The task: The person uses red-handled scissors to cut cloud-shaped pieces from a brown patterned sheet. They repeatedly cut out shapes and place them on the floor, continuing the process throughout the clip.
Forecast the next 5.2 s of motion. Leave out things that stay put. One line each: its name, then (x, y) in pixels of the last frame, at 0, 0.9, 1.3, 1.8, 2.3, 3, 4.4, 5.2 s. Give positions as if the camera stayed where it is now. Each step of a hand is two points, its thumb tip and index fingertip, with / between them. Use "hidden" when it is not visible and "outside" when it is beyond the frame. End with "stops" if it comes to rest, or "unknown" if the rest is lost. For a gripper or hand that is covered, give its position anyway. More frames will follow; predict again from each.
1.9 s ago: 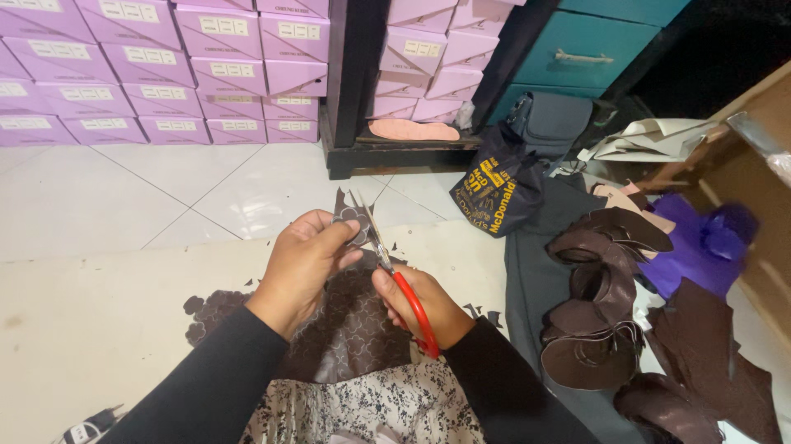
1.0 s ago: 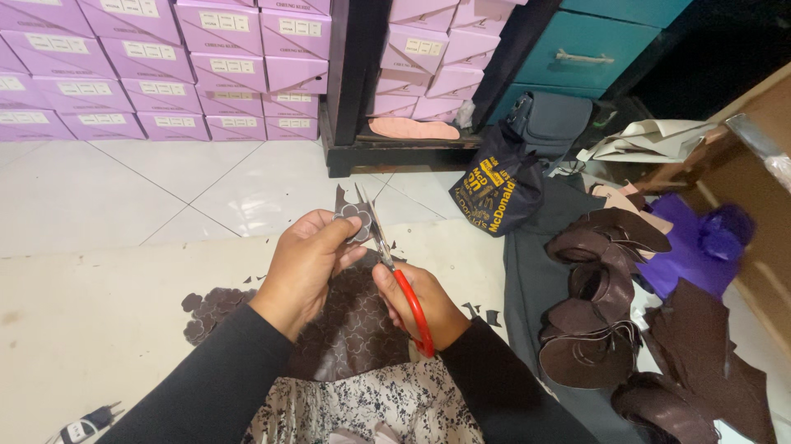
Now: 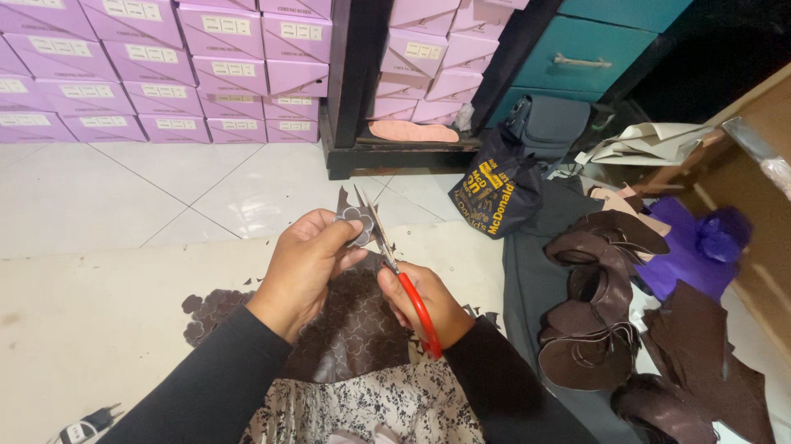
left hand: (354, 223)/(351, 228) (347, 227)/(346, 232) (348, 221)/(348, 222) (356, 227)/(357, 230) (356, 229)/(358, 228) (358, 234)/(358, 233) stops
right hand: (384, 271)/(392, 299) (387, 277)/(398, 306) (384, 276)/(400, 306) (385, 278)/(398, 305) (392, 277)/(407, 305) (388, 283)/(395, 304) stops

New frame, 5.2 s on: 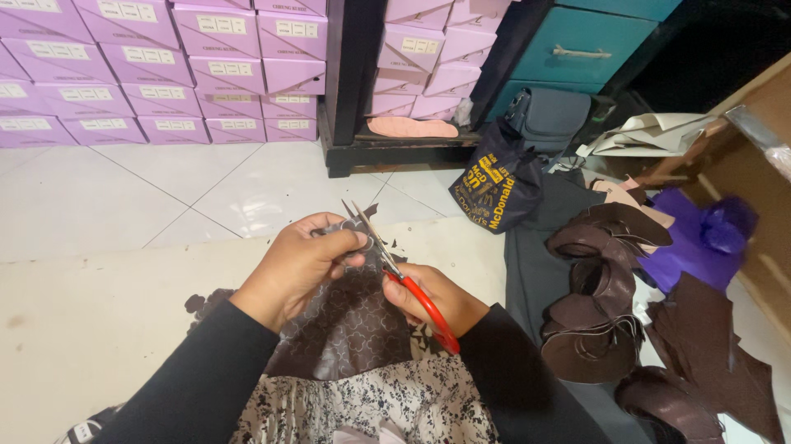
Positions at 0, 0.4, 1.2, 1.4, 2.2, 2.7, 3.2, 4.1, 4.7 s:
red-handled scissors: (399, 273) (402, 267) (400, 265) (401, 265) (430, 235) (455, 221) (402, 257) (396, 260) (399, 264)
small brown cloud-shaped piece: (349, 232) (359, 230) (369, 224) (368, 225) (372, 262) (396, 235) (350, 210) (362, 215) (356, 214)
left hand: (358, 236)/(356, 233) (363, 231)/(359, 232) (369, 229)/(366, 235) (367, 228)/(364, 233) (382, 273)/(377, 238) (381, 249)/(391, 242) (350, 219)/(349, 219) (367, 221)/(361, 221) (357, 218)/(353, 218)
right hand: (388, 283)/(397, 304) (390, 275)/(400, 297) (385, 270)/(381, 287) (386, 269)/(392, 295) (402, 253)/(398, 254) (418, 230)/(419, 230) (380, 265)/(383, 277) (386, 263)/(385, 291) (384, 268)/(396, 294)

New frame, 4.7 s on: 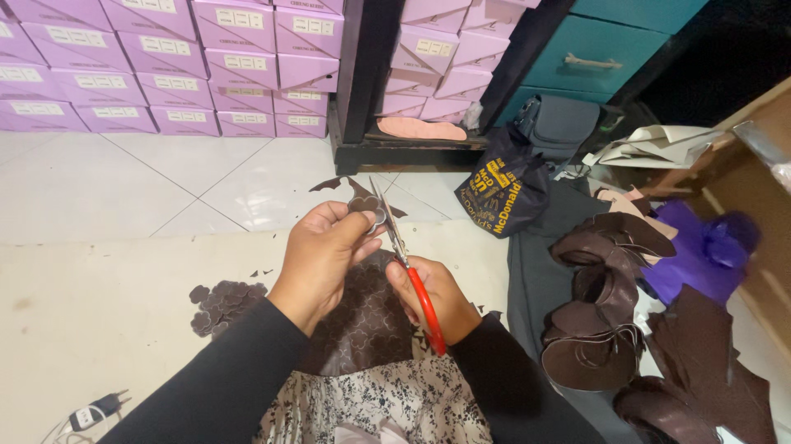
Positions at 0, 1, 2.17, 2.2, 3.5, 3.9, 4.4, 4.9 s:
small brown cloud-shaped piece: (367, 211) (365, 212) (368, 219) (368, 219) (377, 229) (375, 229) (361, 224) (364, 219)
left hand: (368, 215)/(364, 215) (371, 216)/(367, 216) (373, 221)/(372, 221) (373, 221)/(371, 221) (379, 226)/(378, 230) (380, 224)/(375, 233) (368, 223)/(365, 223) (367, 218)/(369, 227)

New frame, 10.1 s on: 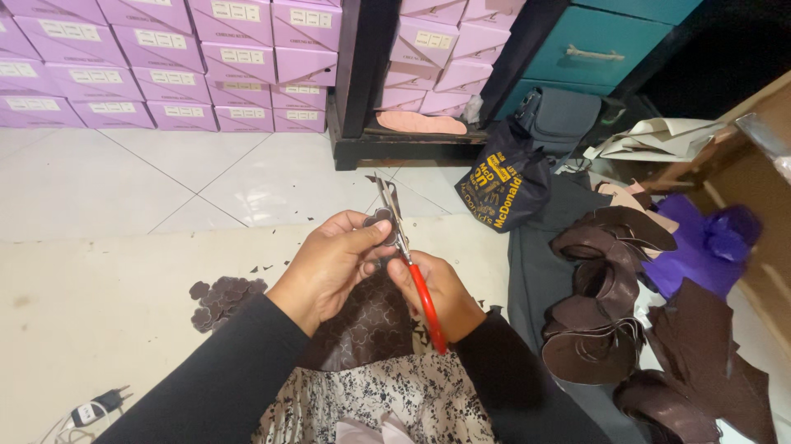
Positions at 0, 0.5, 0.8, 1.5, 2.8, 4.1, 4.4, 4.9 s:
red-handled scissors: (409, 260) (410, 261) (411, 259) (410, 261) (412, 259) (404, 267) (411, 254) (432, 242)
small brown cloud-shaped piece: (381, 227) (384, 230) (382, 228) (374, 227) (356, 224) (353, 224) (359, 218) (259, 249)
left hand: (381, 224)/(377, 228) (384, 227)/(383, 228) (382, 225)/(381, 229) (372, 222)/(379, 226) (371, 227)/(372, 228) (366, 227)/(366, 233) (365, 224)/(371, 222) (268, 257)/(257, 257)
right hand: (394, 263)/(391, 285) (399, 263)/(399, 288) (400, 263)/(403, 289) (397, 266)/(404, 291) (402, 265)/(409, 291) (391, 274)/(385, 292) (402, 258)/(407, 290) (416, 249)/(428, 276)

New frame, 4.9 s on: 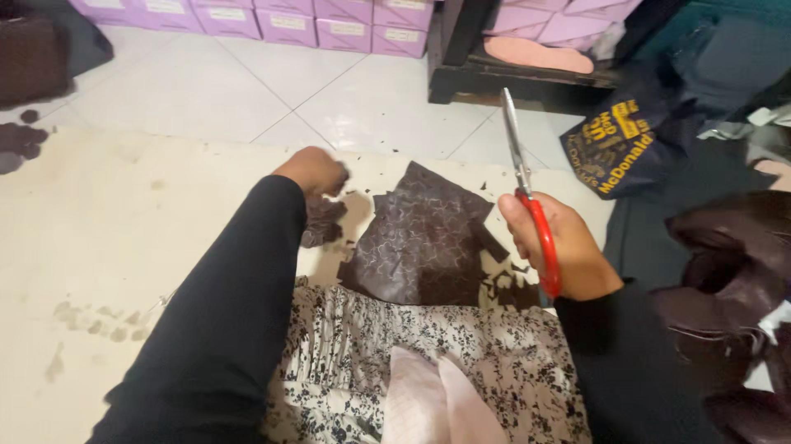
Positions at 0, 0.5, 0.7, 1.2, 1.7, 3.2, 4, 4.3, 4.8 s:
red-handled scissors: (526, 194) (532, 183) (545, 186) (562, 202) (541, 205) (531, 158) (628, 148) stops
brown patterned sheet: (414, 248) (414, 248) (414, 248) (424, 251) (416, 249) (449, 204) (518, 155) (530, 166) (522, 173)
left hand: (347, 183)/(336, 182) (360, 203)/(351, 166) (399, 226)/(385, 212) (395, 250)/(384, 239) (417, 275)/(394, 229) (413, 178)/(412, 176) (455, 258)/(445, 214) (323, 309)/(302, 310) (416, 316)/(424, 267)
right hand: (505, 199)/(512, 231) (506, 194)/(518, 226) (518, 194)/(526, 222) (532, 208)/(535, 234) (511, 218)/(522, 243) (495, 180)/(503, 174) (567, 147)/(564, 131) (571, 147)/(567, 127) (570, 154)/(550, 123)

